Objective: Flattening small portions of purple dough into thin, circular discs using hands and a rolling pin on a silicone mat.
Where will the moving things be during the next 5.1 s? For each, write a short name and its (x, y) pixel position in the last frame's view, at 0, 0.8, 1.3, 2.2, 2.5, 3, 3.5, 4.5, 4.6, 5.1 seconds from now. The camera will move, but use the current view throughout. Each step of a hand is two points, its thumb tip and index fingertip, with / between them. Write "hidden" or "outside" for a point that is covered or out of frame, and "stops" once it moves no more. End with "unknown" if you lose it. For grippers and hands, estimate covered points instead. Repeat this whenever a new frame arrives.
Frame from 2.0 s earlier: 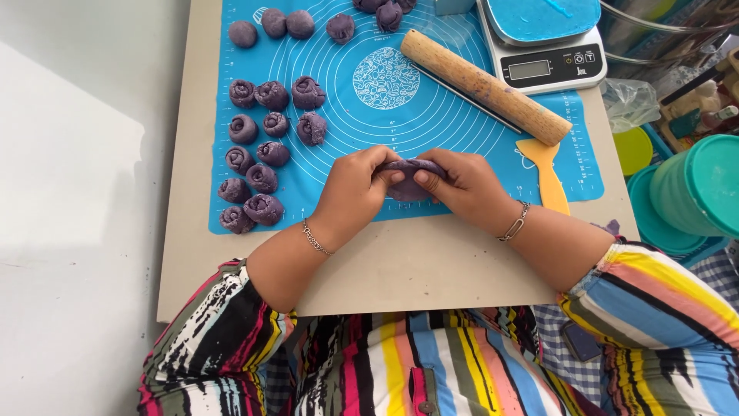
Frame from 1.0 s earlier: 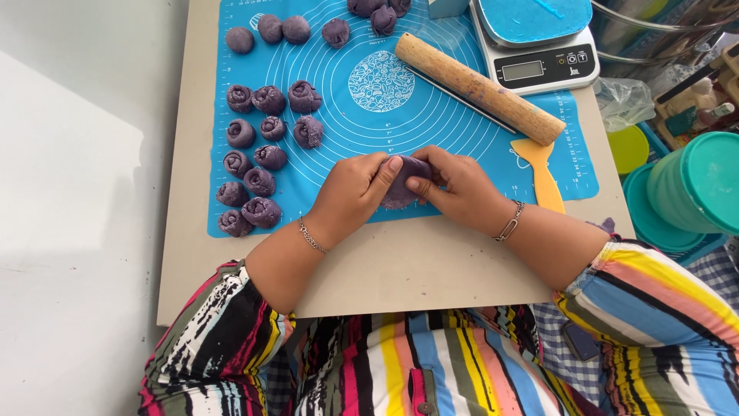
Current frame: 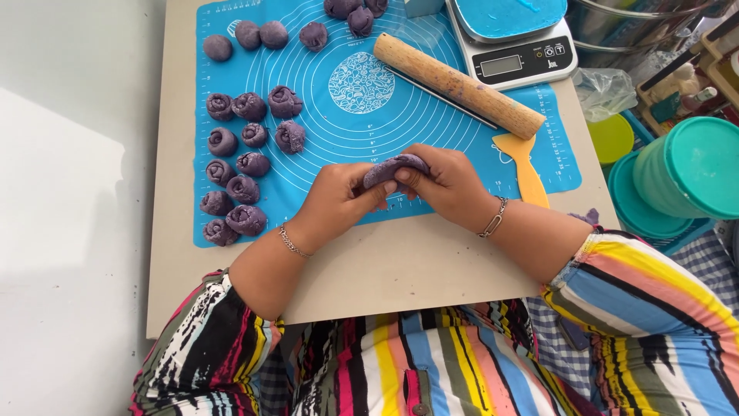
flattened purple dough disc: (394, 171) (393, 170) (392, 169) (395, 175) (397, 177) (387, 164) (383, 177) (397, 185) (395, 189) (391, 172)
left hand: (393, 180)/(386, 197) (394, 179)/(387, 198) (394, 178)/(385, 197) (391, 178)/(384, 196) (396, 181)/(382, 197) (376, 163)/(378, 175) (386, 180)/(382, 183) (399, 202)/(388, 207) (395, 203)/(389, 208) (385, 169)/(380, 187)
right hand: (399, 165)/(398, 170) (402, 161)/(405, 179) (402, 161)/(408, 183) (401, 161)/(396, 166) (404, 161)/(400, 170) (393, 178)/(392, 156) (397, 180)/(396, 186) (405, 155)/(402, 170) (403, 157)/(401, 172) (403, 163)/(396, 169)

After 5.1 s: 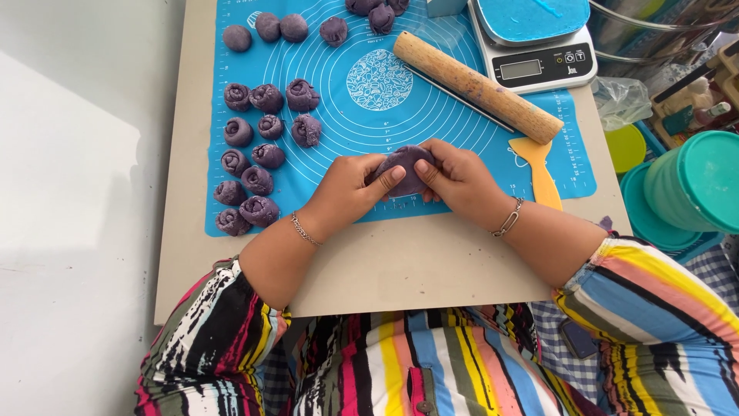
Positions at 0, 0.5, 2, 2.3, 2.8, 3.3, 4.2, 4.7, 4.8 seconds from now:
flattened purple dough disc: (408, 170) (400, 184) (411, 169) (410, 170) (414, 176) (409, 169) (412, 175) stops
left hand: (403, 166)/(396, 184) (394, 152)/(384, 184) (409, 187)/(401, 200) (406, 187)/(400, 201) (407, 175)/(401, 197) (400, 165)/(394, 187) (402, 180)/(401, 179) (402, 179)/(405, 169) (399, 177)/(403, 168)
right hand: (420, 161)/(412, 167) (410, 173)/(406, 173) (423, 157)/(417, 156) (420, 157)/(414, 150) (422, 156)/(416, 156) (420, 164)/(417, 155) (417, 160)/(416, 162) (416, 163)/(414, 158) (415, 164)/(413, 155)

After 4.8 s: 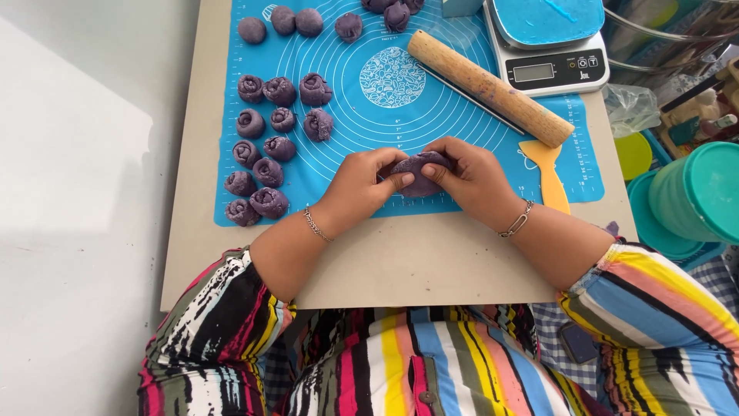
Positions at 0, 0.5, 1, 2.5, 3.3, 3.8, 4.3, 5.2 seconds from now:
left hand: (410, 174)/(414, 165) (411, 171)/(413, 167) (422, 187)/(410, 190) (417, 169)/(407, 188) (419, 174)/(401, 180) (415, 162)/(392, 188) (400, 144)/(395, 188) (403, 149)/(390, 191)
right hand: (426, 161)/(424, 153) (434, 157)/(428, 154) (426, 165)/(424, 160) (427, 162)/(423, 172) (424, 175)/(427, 180) (423, 169)/(421, 174) (426, 165)/(418, 175) (428, 165)/(430, 179)

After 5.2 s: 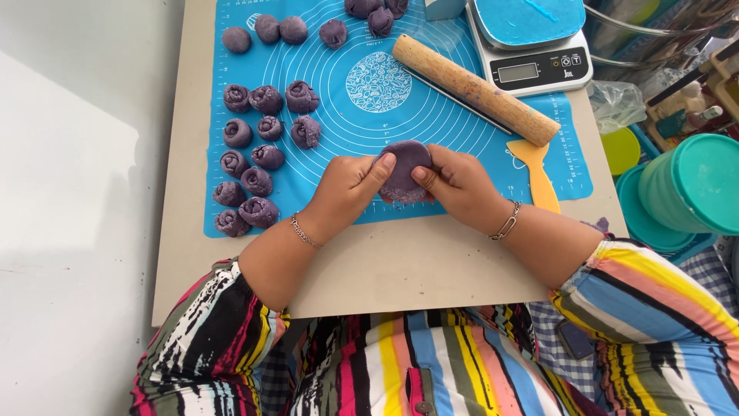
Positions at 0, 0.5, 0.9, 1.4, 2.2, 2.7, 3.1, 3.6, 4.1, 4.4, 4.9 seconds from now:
flattened purple dough disc: (404, 170) (408, 181) (405, 173) (405, 184) (406, 178) (411, 175) (412, 174) (415, 174) (401, 158) (407, 166) (402, 187)
left hand: (390, 153)/(380, 195) (398, 158)/(383, 194) (389, 150)/(380, 192) (402, 160)/(385, 191) (398, 156)/(393, 192) (399, 162)/(394, 186) (402, 164)/(396, 186) (405, 168)/(399, 185) (398, 166)/(398, 171) (400, 165)/(405, 175) (401, 170)/(391, 189)
right hand: (416, 167)/(420, 182) (418, 166)/(425, 183) (412, 175)/(408, 156) (410, 181)/(405, 163) (414, 168)/(408, 162) (425, 157)/(416, 162) (425, 155)/(416, 160) (427, 155)/(416, 160) (419, 163)/(415, 140) (429, 154)/(416, 156) (419, 166)/(415, 177)

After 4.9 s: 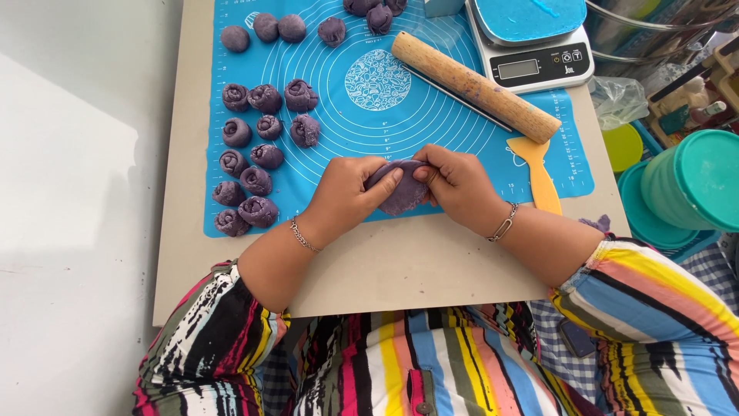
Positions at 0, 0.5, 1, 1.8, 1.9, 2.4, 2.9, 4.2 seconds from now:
flattened purple dough disc: (401, 186) (400, 184) (404, 177) (404, 167) (403, 166) (406, 169) (404, 179) (406, 178)
left hand: (400, 169)/(390, 188) (397, 159)/(381, 189) (409, 175)/(391, 198) (413, 190)/(404, 191) (411, 186)/(403, 195) (411, 189)/(398, 202) (396, 161)/(384, 188) (394, 157)/(392, 183)
right hand: (418, 165)/(414, 176) (410, 172)/(404, 153) (415, 170)/(418, 174) (424, 160)/(421, 168) (425, 162)/(423, 172) (424, 162)/(421, 172) (421, 163)/(418, 181) (421, 164)/(417, 171)

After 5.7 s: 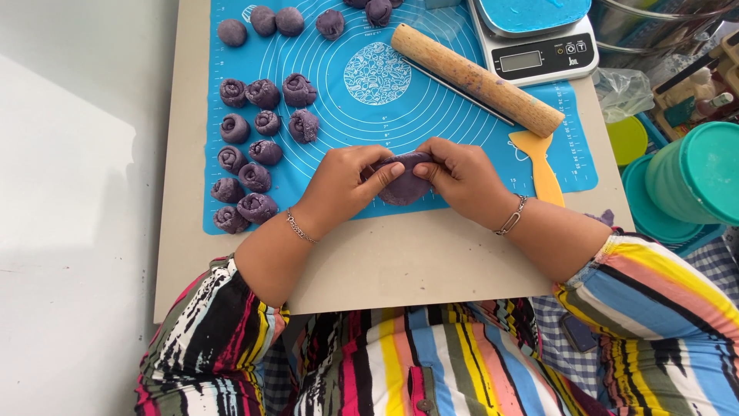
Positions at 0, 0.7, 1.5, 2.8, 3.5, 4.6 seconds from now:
flattened purple dough disc: (405, 178) (398, 164) (394, 158) (404, 167) (408, 161) (415, 180)
left hand: (401, 160)/(397, 167) (385, 146)/(383, 168) (388, 148)/(387, 167) (399, 153)/(395, 164) (392, 156)/(391, 172) (414, 189)/(397, 212)
right hand: (416, 162)/(416, 163) (409, 172)/(410, 164) (406, 174)/(408, 166) (420, 158)/(426, 180) (417, 162)/(423, 187) (421, 159)/(428, 196)

